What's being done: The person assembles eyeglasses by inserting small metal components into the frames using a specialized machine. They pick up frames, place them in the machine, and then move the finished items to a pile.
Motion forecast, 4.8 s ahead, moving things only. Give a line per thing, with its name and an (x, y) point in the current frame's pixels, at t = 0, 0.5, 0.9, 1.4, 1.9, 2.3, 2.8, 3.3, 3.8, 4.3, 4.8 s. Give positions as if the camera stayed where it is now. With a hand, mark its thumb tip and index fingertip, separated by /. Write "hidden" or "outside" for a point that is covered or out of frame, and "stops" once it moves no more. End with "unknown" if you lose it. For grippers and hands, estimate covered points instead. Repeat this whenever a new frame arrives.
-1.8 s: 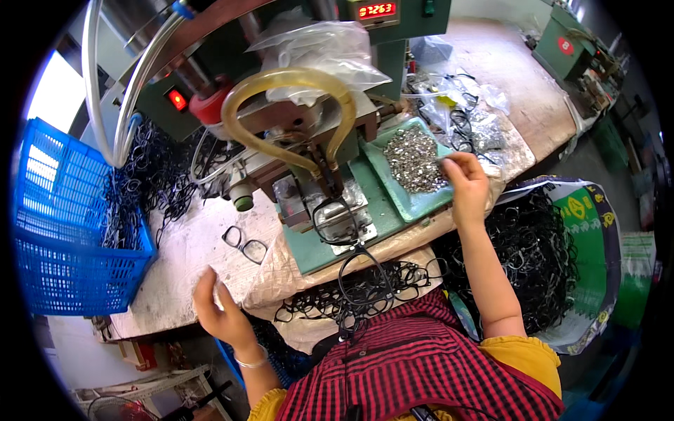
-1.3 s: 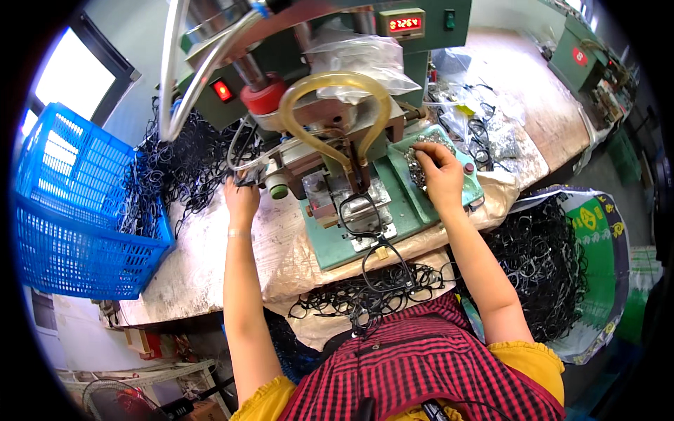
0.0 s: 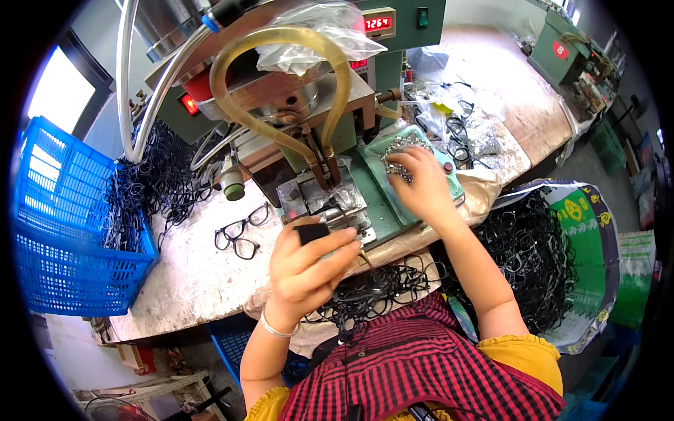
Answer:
black eyeglass frame: (245, 222) (245, 222) (245, 222) (233, 225) (235, 242) (202, 236) (353, 249) (354, 248) (354, 248) (354, 248) hidden
black eyeglass frame: hidden hidden hidden hidden hidden hidden hidden hidden hidden (221, 244) (193, 240)
bunch of black eyeglass frames: hidden hidden hidden hidden hidden hidden hidden hidden (182, 186) (200, 213) (200, 213)
left hand: (351, 258)/(357, 246) (354, 263)/(359, 244) (192, 244)/(186, 233) (239, 228)/(242, 219) (233, 237)/(240, 232) (219, 229)/(219, 210) (359, 256)/(363, 245) (238, 261)/(236, 238) (199, 201)/(198, 205) (232, 242)/(232, 244) (214, 223)/(236, 214)
right hand: (394, 175)/(392, 161) (400, 160)/(399, 151) (414, 153)/(415, 147) (466, 178)/(466, 170) (352, 188)/(362, 151) (341, 199)/(349, 152) (420, 157)/(422, 153) (441, 157)/(438, 154) (410, 171)/(408, 163) (352, 188)/(356, 163) (342, 199)/(346, 158)

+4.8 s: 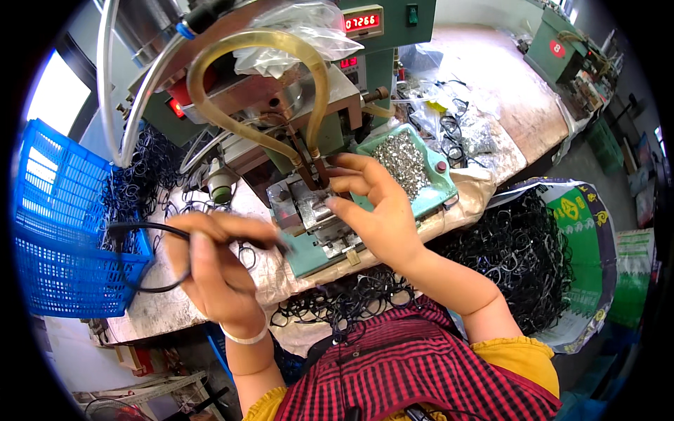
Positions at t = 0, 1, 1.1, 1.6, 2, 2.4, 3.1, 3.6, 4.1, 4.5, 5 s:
black eyeglass frame: (245, 250) (245, 250) (245, 250) (229, 244) (206, 248) (218, 244) (346, 258) (342, 252) (342, 252) (342, 252) hidden
black eyeglass frame: (179, 247) (344, 250) (344, 250) (344, 250) (344, 250) hidden hidden hidden hidden hidden hidden
bunch of black eyeglass frames: (190, 207) (190, 207) (190, 207) (190, 207) (190, 207) (190, 207) (190, 207) (190, 207) (195, 222) (190, 220) (199, 219)
black eyeglass frame: hidden hidden hidden hidden hidden hidden hidden hidden hidden (194, 240) (194, 278)
left hand: (199, 230)/(221, 221) (247, 276)/(242, 272) (219, 252)/(215, 250) (219, 237)/(218, 236) (189, 238)/(192, 235) (179, 250)/(186, 236) (348, 256)/(352, 247) (180, 232)/(175, 218) (211, 248)/(209, 233) (197, 243)/(184, 227) (205, 269)/(202, 254)
right hand: (330, 202)/(334, 160) (429, 166)/(425, 161) (415, 162)/(413, 155) (438, 183)/(438, 176) (344, 185)/(342, 170) (327, 194)/(333, 157) (386, 172)/(386, 163) (394, 159)/(393, 154) (450, 194)/(449, 187) (340, 186)/(345, 158) (396, 162)/(396, 157)

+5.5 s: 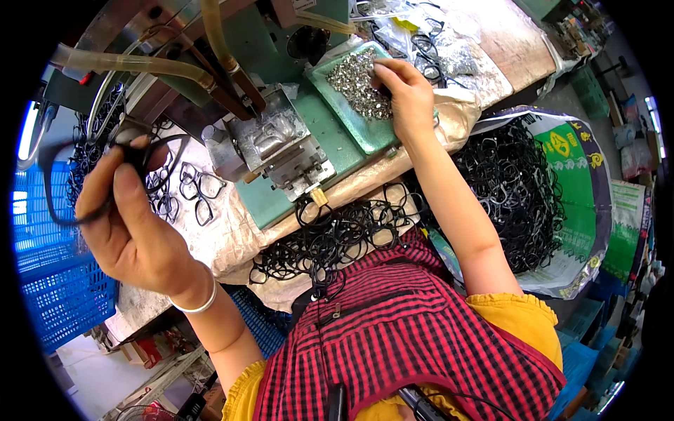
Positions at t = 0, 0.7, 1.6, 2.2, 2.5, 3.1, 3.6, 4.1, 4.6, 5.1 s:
bunch of black eyeglass frames: (160, 195) (160, 195) (160, 195) (160, 195) (160, 195) (160, 195) (160, 195) (160, 195) (156, 191) (129, 200)
black eyeglass frame: (118, 168) (116, 180) (145, 208) (120, 180) (108, 235) (292, 214) (287, 185) (289, 199) stops
left hand: (119, 185)/(115, 153) (120, 192)/(115, 171) (147, 220)/(143, 203) (117, 191)/(118, 167) (121, 233)/(122, 214) (294, 219)/(294, 207) (302, 223)/(314, 199) outside (145, 200)/(144, 207) (156, 220)/(156, 218)
right hand: (379, 69)/(375, 63) (269, 124)/(278, 73) (283, 111)/(277, 100) (267, 133)/(275, 84) (274, 123)/(279, 78) (316, 106)/(298, 53) (370, 92)/(367, 78) (371, 70)/(369, 63) (417, 110)/(417, 98) (290, 116)/(300, 75)

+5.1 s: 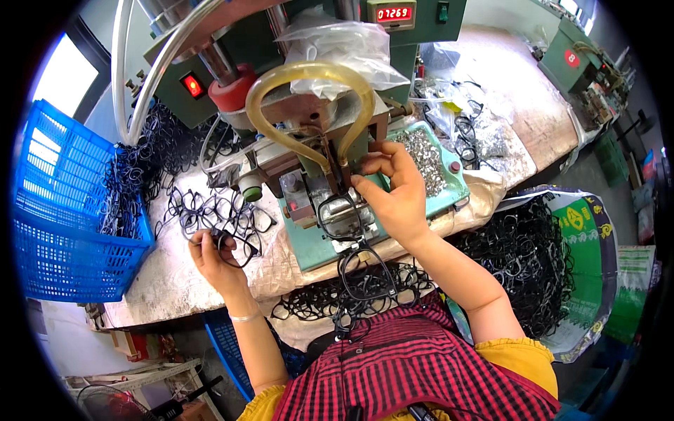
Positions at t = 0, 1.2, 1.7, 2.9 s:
black eyeglass frame: (225, 244) (355, 244) (355, 244) hidden
black eyeglass frame: hidden (233, 223) (218, 220) (240, 204)
left hand: (204, 235)/(205, 233) (291, 280)/(291, 268) (230, 232)/(226, 226) (185, 198)/(227, 206)
right hand: (356, 181)/(369, 148) (405, 162)/(405, 153) (408, 144)/(408, 139) (349, 191)/(358, 151)

